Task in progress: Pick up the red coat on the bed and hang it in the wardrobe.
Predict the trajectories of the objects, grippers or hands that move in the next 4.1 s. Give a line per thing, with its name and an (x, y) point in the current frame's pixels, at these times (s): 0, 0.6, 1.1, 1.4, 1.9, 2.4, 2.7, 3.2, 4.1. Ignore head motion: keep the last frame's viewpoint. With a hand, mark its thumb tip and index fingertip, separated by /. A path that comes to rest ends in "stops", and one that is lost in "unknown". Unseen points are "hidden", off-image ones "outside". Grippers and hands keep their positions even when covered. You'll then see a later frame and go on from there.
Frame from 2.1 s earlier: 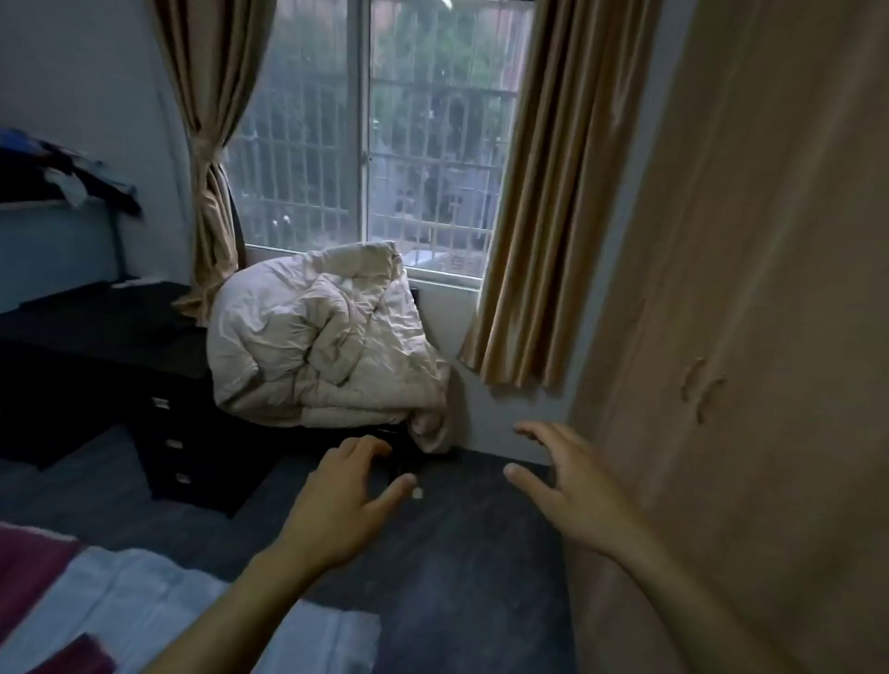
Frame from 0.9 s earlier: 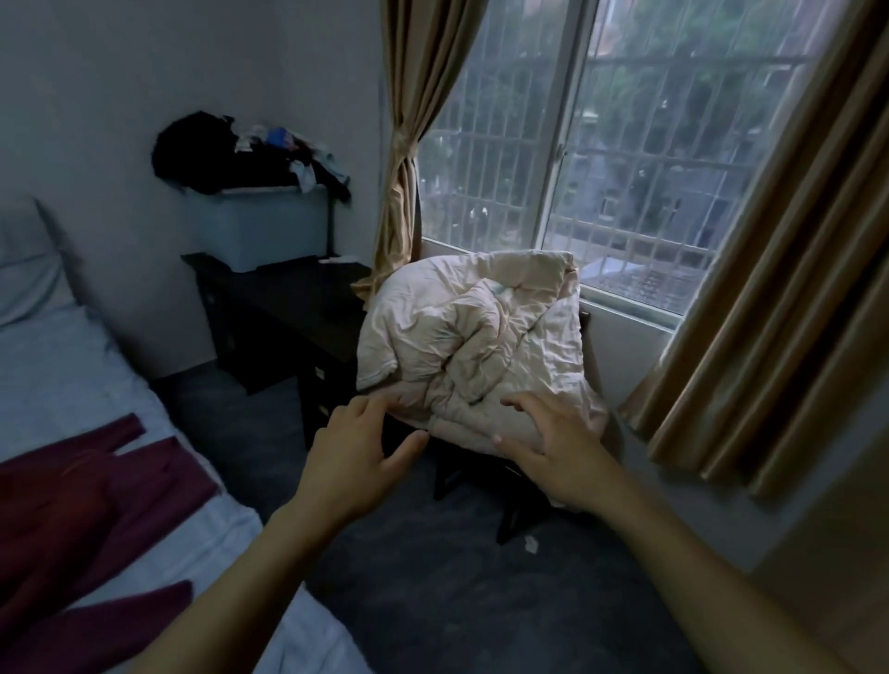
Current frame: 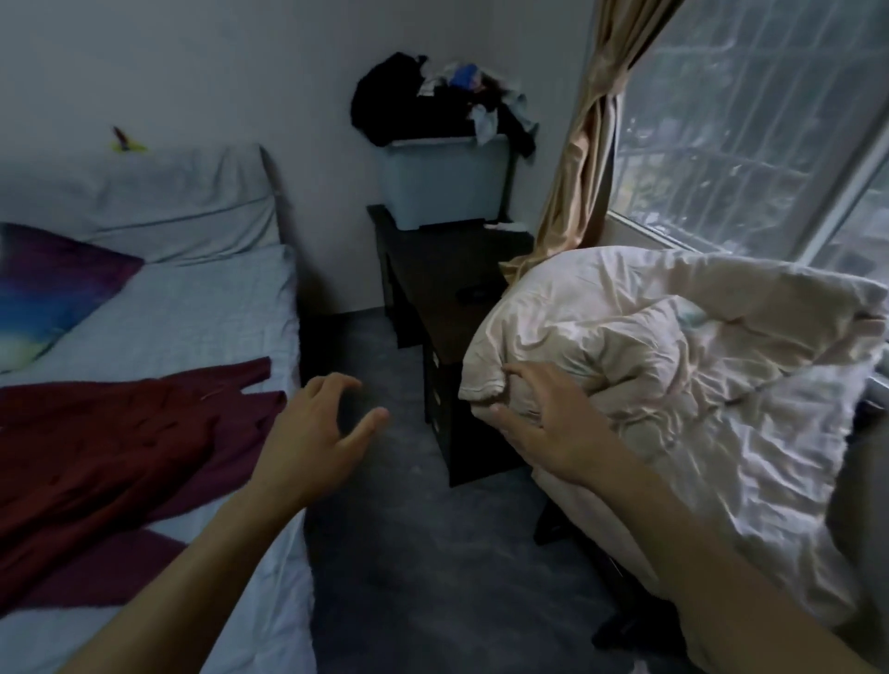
left hand: (384, 410)/(361, 383) (342, 306)/(319, 291) (250, 257)/(228, 257) (231, 256)/(208, 258) (199, 243)/(175, 246) (125, 273)/(99, 282) (120, 304)/(94, 315) (153, 357)/(134, 371) (204, 418)/(179, 427)
right hand: (493, 405)/(503, 369) (421, 289)/(422, 265) (308, 239)/(306, 223) (276, 231)/(271, 220) (224, 220)/(211, 214) (149, 261)/(128, 258) (130, 285)/(108, 285) (139, 335)/(123, 340) (186, 395)/(173, 400)

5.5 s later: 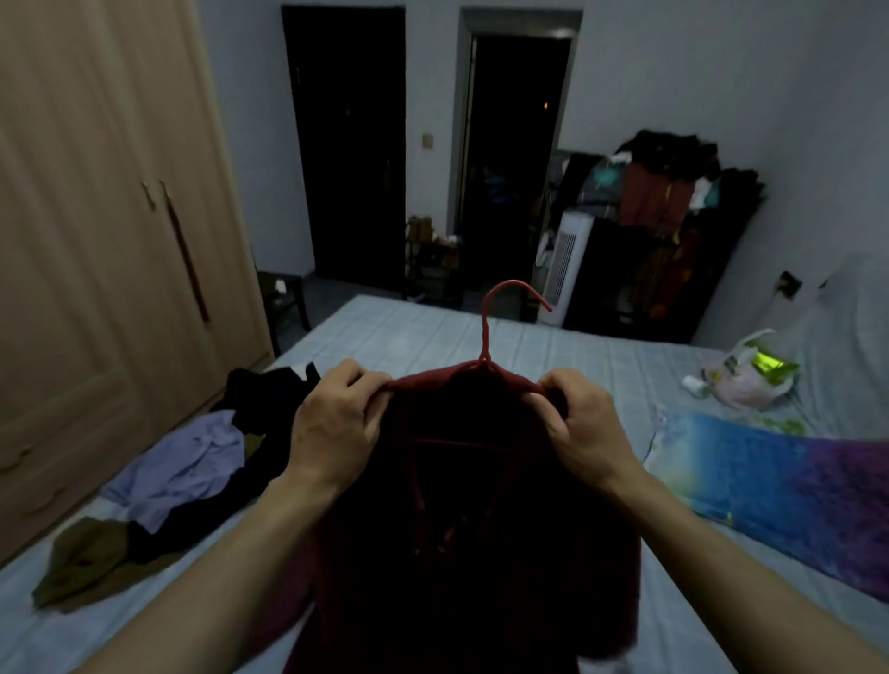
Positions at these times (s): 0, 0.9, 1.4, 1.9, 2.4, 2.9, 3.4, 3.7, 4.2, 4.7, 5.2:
red coat with black dashes on an orange hanger: (465, 521) (468, 410) (430, 424) (420, 477) (79, 654) outside outside outside outside outside outside
left hand: (386, 390)/(389, 383) (370, 251)/(370, 246) (320, 273)/(314, 260) (243, 339)/(239, 322) unknown
right hand: (526, 394)/(539, 404) (551, 271)/(553, 259) (541, 299)/(536, 288) (532, 330)/(528, 322) (37, 458)/outside unknown

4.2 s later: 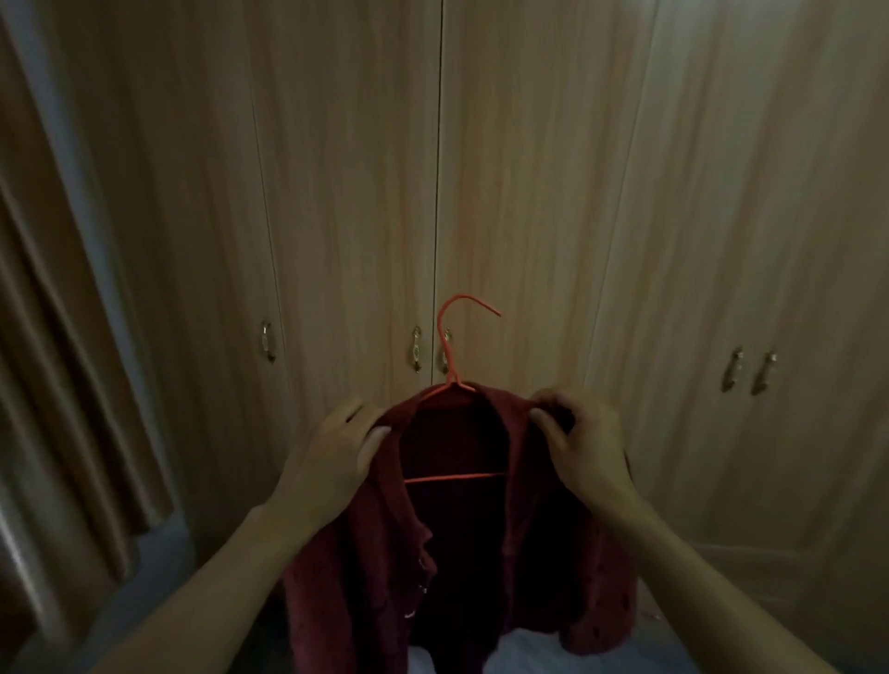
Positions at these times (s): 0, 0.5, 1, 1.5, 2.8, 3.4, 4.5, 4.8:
red coat with black dashes on an orange hanger: (458, 528) (393, 430) (402, 381) (385, 375) (389, 429) (479, 437) (497, 421) (454, 396)
right wooden wardrobe door: (528, 278) (528, 278) (528, 278) (526, 295) (560, 291) (633, 278) (657, 274) (657, 274)
left hand: (386, 431)/(384, 424) (352, 360)/(352, 357) (366, 339)/(361, 341) (363, 334)/(359, 336) (387, 372)/(390, 372) (473, 371)/(474, 368) (481, 343)/(481, 342) (434, 323)/(435, 322)
right hand: (534, 415)/(524, 409) (455, 366)/(450, 362) (442, 334)/(440, 336) (427, 337)/(437, 329) (481, 388)/(513, 347) (617, 421)/(641, 368) (571, 383)/(575, 369) (519, 352)/(516, 348)

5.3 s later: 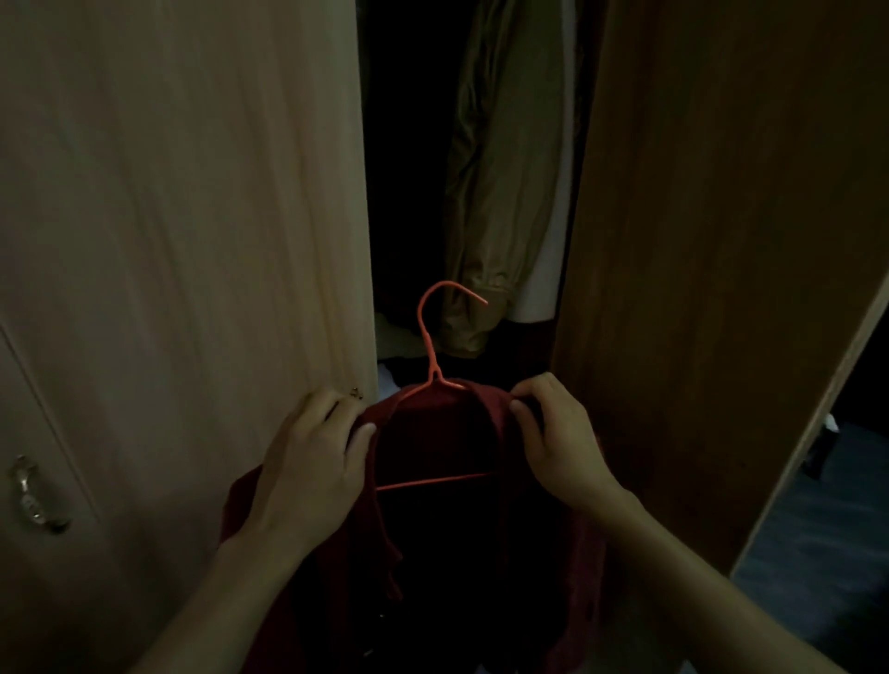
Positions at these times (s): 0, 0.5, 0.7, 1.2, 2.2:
red coat with black dashes on an orange hanger: (431, 535) (455, 437) (462, 408) (464, 420) (373, 665)
left wooden wardrobe door: (201, 306) (170, 253) (146, 244) (137, 260) (25, 299)
left hand: (369, 426)/(369, 419) (394, 300)/(389, 291) (373, 309)/(371, 285) (391, 314)/(384, 287) (70, 623)/(94, 528)
right hand: (515, 401)/(509, 403) (515, 344)/(516, 346) (513, 329)/(512, 331) (514, 324)/(515, 326) (450, 425)/(447, 423)

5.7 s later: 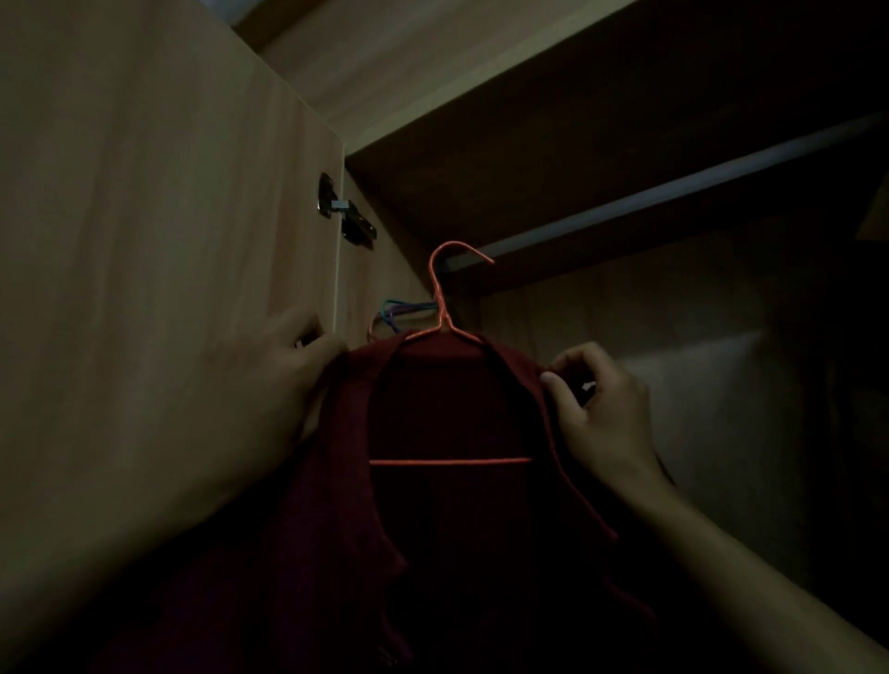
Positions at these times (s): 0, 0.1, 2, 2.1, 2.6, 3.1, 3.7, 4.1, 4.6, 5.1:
red coat with black dashes on an orange hanger: (438, 521) (462, 499) (457, 472) (459, 488) (473, 513) (416, 593) (416, 593) (416, 593) (416, 593) hidden
right hand: (543, 374)/(548, 371) (546, 367)/(548, 366) (465, 436)/(475, 408) (465, 456)/(474, 426) (499, 504)/(494, 480) (577, 561)/(571, 529) outside unknown

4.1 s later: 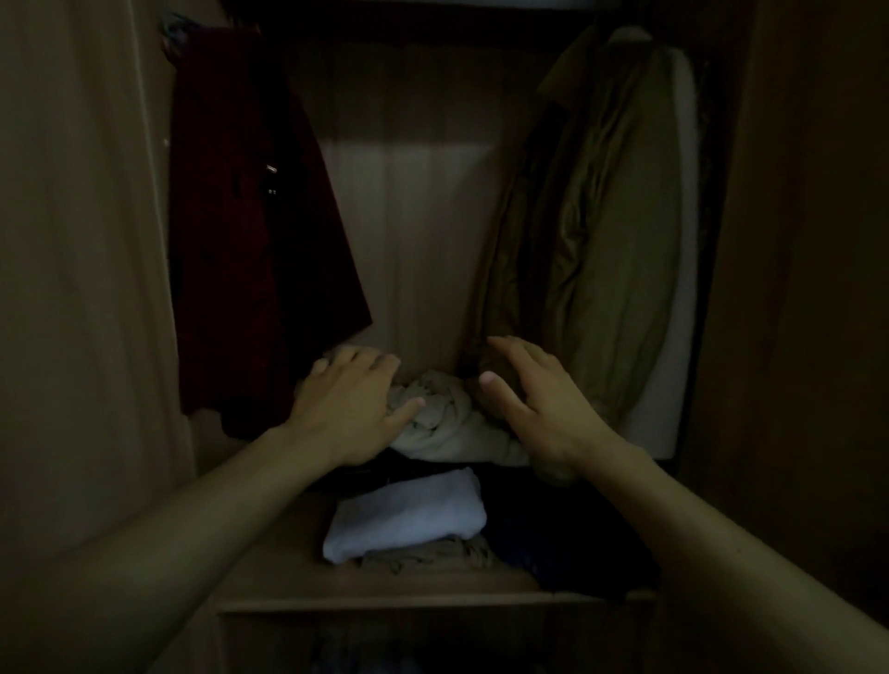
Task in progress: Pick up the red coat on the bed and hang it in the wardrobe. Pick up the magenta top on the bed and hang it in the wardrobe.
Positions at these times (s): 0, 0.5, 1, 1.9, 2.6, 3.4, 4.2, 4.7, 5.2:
left hand: (423, 399)/(397, 357) (506, 446)/(488, 398) (691, 667)/(677, 563) unknown
right hand: (484, 373)/(491, 336) (599, 454)/(616, 394) outside unknown

